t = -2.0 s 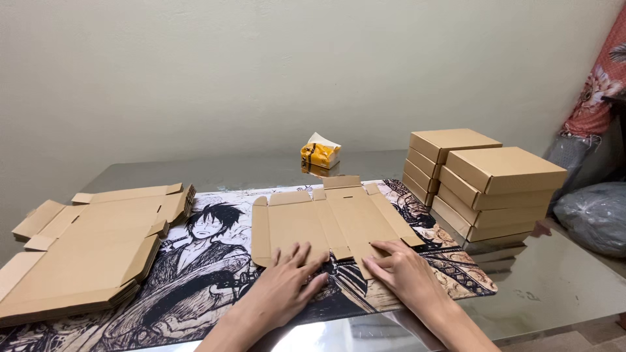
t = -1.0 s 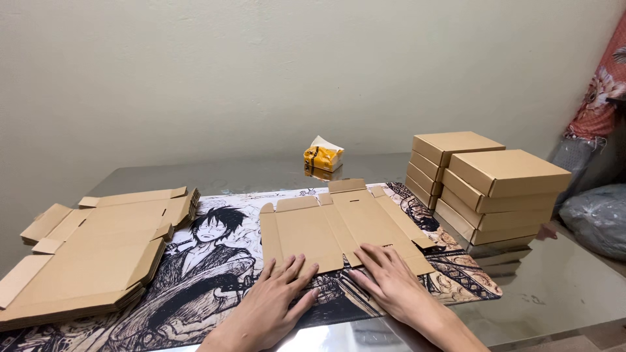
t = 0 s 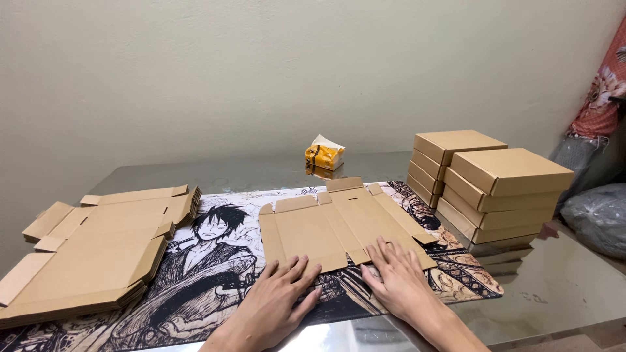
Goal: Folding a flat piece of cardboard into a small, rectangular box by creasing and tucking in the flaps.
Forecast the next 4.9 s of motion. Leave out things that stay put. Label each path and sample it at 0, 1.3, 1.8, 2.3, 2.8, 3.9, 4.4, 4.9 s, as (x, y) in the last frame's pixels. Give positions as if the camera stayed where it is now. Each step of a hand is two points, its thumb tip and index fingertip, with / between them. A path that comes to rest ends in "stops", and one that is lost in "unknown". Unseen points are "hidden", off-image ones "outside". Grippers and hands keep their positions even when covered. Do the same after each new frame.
left hand: (320, 294)/(321, 264) (320, 294)/(322, 263) (320, 295)/(322, 264) (325, 299)/(323, 280) (332, 307)/(331, 291) (330, 310)/(341, 278) (330, 304)/(329, 271) (328, 303)/(333, 271)
right hand: (364, 270)/(368, 243) (362, 273)/(353, 250) (363, 271)/(349, 251) (364, 272)/(352, 249) (363, 270)/(354, 247) (356, 276)/(347, 254) (352, 277)/(345, 256) (350, 279)/(342, 259)

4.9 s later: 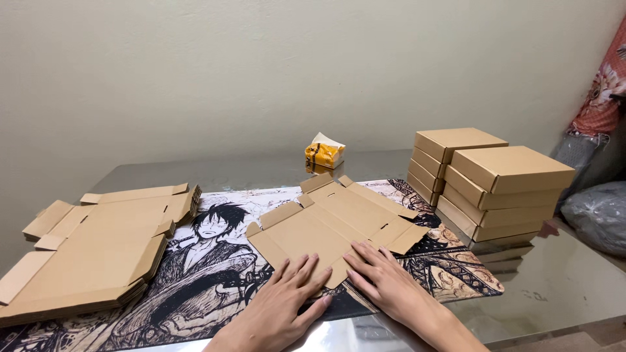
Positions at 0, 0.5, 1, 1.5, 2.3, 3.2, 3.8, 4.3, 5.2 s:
left hand: (328, 301)/(333, 268) (331, 308)/(342, 278) (331, 307)/(341, 278) (334, 312)/(338, 285) (339, 318)/(348, 298) (338, 316)/(348, 295) (339, 320)/(351, 291) (336, 313)/(345, 281) (333, 309)/(339, 278)
right hand: (350, 277)/(342, 257) (355, 271)/(355, 252) (348, 277)/(345, 265) (351, 271)/(349, 267) (356, 269)/(355, 263) (347, 274)/(351, 278) (345, 279)/(350, 275) (349, 276)/(362, 276) (364, 285)/(354, 257)

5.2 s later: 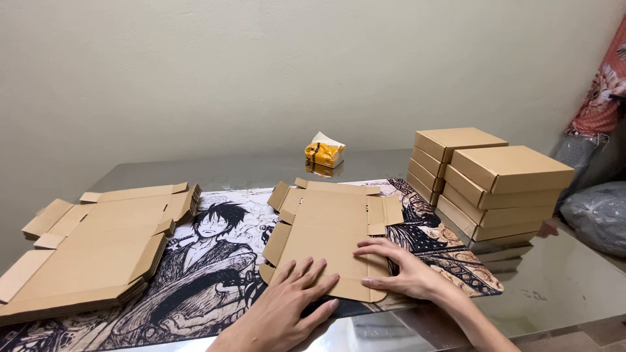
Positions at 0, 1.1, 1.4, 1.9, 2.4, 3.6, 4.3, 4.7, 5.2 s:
flat cardboard box blank: (329, 232) (325, 226) (324, 223) (323, 222) (323, 222) (323, 222) (312, 223) stops
left hand: (333, 307)/(339, 277) (337, 309)/(340, 275) (337, 310)/(340, 273) (337, 311)/(340, 273) (338, 311)/(343, 280) (333, 295)/(318, 301) (340, 315)/(335, 291) (334, 303)/(335, 297) (334, 303)/(327, 300)
right hand: (364, 283)/(354, 256) (383, 263)/(373, 239) (386, 254)/(382, 238) (390, 255)/(391, 250) (383, 256)/(392, 260) (384, 257)/(387, 258) (376, 257)/(378, 243) stops

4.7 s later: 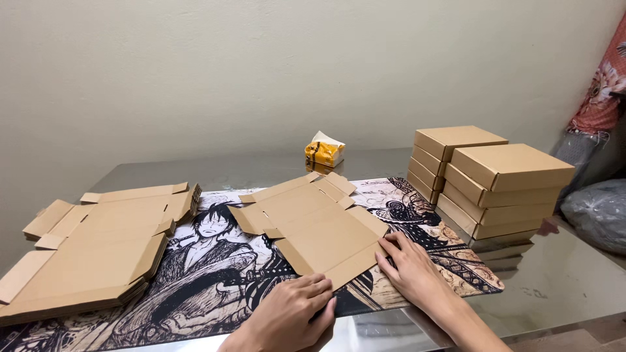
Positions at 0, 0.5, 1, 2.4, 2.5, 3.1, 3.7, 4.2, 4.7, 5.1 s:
flat cardboard box blank: (311, 223) (310, 223) (313, 222) (315, 221) (315, 221) (309, 223) (298, 229) (296, 231) (302, 232) (313, 229)
left hand: (335, 303)/(336, 296) (334, 302)/(327, 299) (340, 307)/(333, 300) (339, 306)/(344, 275) (336, 300)/(336, 270) (341, 312)/(339, 276) (340, 315)/(342, 274) (339, 312)/(340, 270) (319, 281)/(326, 259) (308, 280)/(306, 251)
right hand: (378, 256)/(378, 243) (378, 256)/(378, 243) (374, 257)/(373, 247) (364, 261)/(365, 254) (363, 262)/(366, 256) (367, 262)/(362, 246) (366, 267)/(364, 248) (372, 262)/(368, 244) (382, 254)/(380, 244) (390, 256)/(394, 244)

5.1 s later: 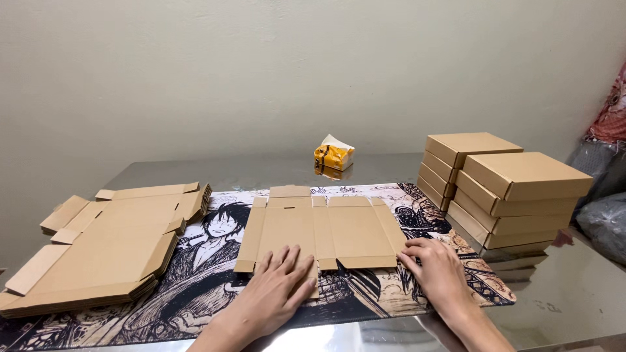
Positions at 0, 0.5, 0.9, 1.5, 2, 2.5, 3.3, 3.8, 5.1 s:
flat cardboard box blank: (321, 233) (321, 232) (323, 232) (323, 231) (329, 231) (340, 228) stops
left hand: (316, 284)/(314, 254) (314, 283)/(314, 254) (321, 291)/(319, 259) (322, 294)/(320, 259) (325, 296)/(324, 262) (335, 309)/(337, 271) (340, 319)/(343, 278) (345, 316)/(347, 280) (347, 321)/(348, 276)
right hand: (399, 263)/(403, 250) (398, 259)/(406, 260) (402, 257)/(405, 250) (406, 270)/(384, 248) (378, 265)/(376, 248) (377, 267)/(382, 244) (373, 269)/(370, 247) (371, 271)/(367, 249) (351, 287)/(344, 257)

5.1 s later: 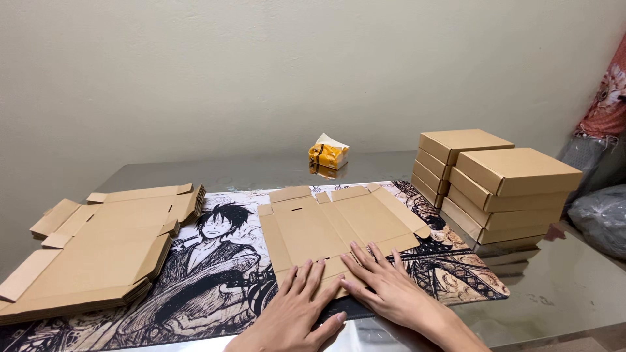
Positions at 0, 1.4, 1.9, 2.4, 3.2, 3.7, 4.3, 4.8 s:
flat cardboard box blank: (335, 229) (320, 233) stops
left hand: (343, 320)/(343, 275) (355, 329)/(360, 287) (307, 280)/(293, 244) (308, 279)/(255, 244) (317, 286)/(254, 245) (316, 286)/(255, 245) (316, 285)/(256, 244) (337, 294)/(286, 248)
right hand: (347, 286)/(340, 256) (355, 276)/(353, 264) (360, 276)/(359, 254) (362, 274)/(365, 256) (364, 271)/(359, 254) (362, 278)/(360, 252) (366, 278)/(357, 249) (357, 280)/(359, 249)

